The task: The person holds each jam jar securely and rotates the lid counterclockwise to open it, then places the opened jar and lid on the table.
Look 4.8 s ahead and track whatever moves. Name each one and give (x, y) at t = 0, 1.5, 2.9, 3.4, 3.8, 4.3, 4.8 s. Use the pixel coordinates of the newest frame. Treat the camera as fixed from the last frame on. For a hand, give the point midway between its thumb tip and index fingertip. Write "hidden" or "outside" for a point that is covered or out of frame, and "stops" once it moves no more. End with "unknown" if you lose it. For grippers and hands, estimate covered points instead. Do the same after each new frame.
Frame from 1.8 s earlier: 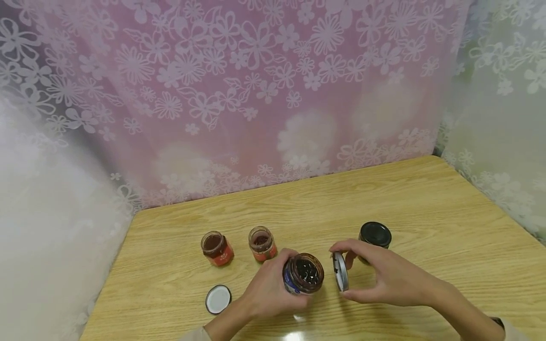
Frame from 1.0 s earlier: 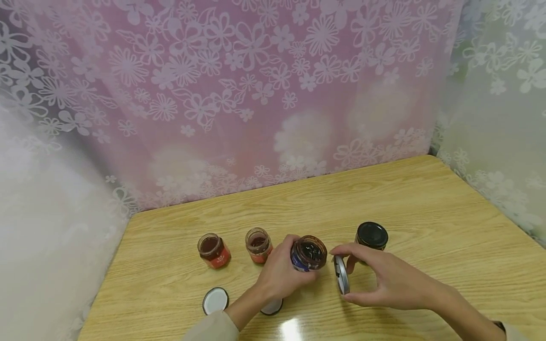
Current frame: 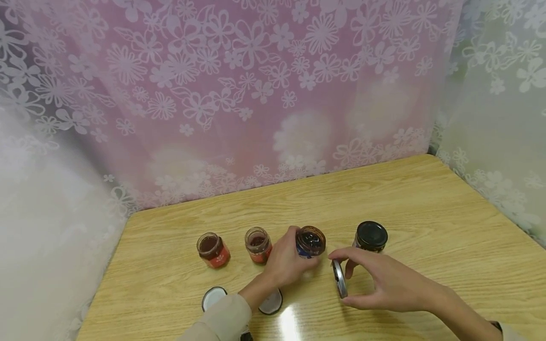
jam-stained metal lid: (340, 278) (339, 278) (331, 282) (329, 286) (326, 288) stops
left hand: (316, 243) (314, 233) (319, 279) (318, 285) (317, 286) stops
right hand: (341, 277) (339, 276) (335, 279) (333, 285) (329, 285) (333, 286) (334, 291)

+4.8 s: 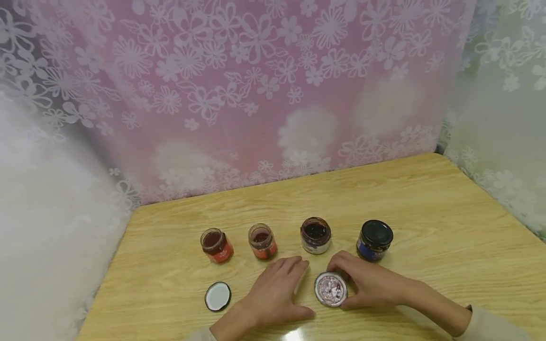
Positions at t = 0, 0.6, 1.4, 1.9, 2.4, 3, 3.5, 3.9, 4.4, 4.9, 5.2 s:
left hand: (317, 284) (318, 286) (320, 278) (328, 262) (341, 252) (357, 250) (363, 242) (372, 245) (372, 249) (374, 243) (377, 242)
right hand: (338, 289) (336, 287) (343, 278) (358, 257) (381, 239) (396, 238) unknown

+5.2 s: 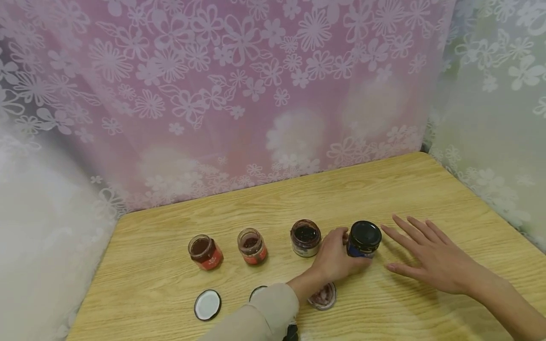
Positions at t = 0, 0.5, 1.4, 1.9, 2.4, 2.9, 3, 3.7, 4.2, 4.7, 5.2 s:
dark jam jar with blue label: (363, 242) (363, 242) (363, 245) (361, 248) (360, 255) (364, 264) (364, 265) (362, 268) (362, 257) (358, 248) (360, 243)
black lid with white inside: (366, 233) (366, 234) (366, 235) (368, 238) (374, 245) (377, 253) (377, 254) (375, 258) (386, 247) (396, 250) (396, 258)
left hand: (366, 242) (373, 246) (372, 249) (369, 252) (369, 257) (376, 270) (375, 272) (371, 274) (370, 264) (364, 252) (368, 246)

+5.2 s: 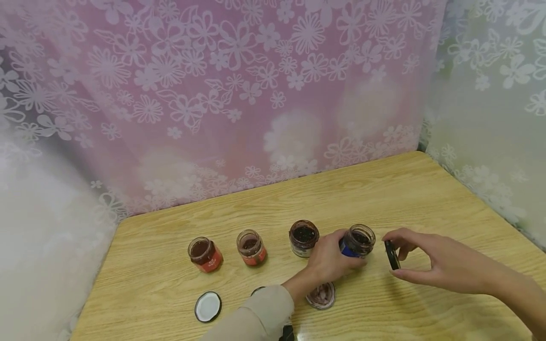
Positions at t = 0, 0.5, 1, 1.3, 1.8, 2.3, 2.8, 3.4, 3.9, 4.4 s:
dark jam jar with blue label: (357, 242) (360, 235) (361, 225) stops
black lid with white inside: (392, 256) (391, 260) (389, 264) (389, 267) (390, 267) (390, 264) (387, 267) (380, 275) (375, 277) (375, 282)
left hand: (366, 245) (369, 239) (368, 230) (368, 228) (364, 217) (359, 234) (348, 277) (313, 293) (298, 296) (294, 301)
right hand: (392, 255) (392, 261) (390, 265) (390, 266) (391, 266) (391, 261) (387, 265) (382, 272) (379, 275) (381, 282)

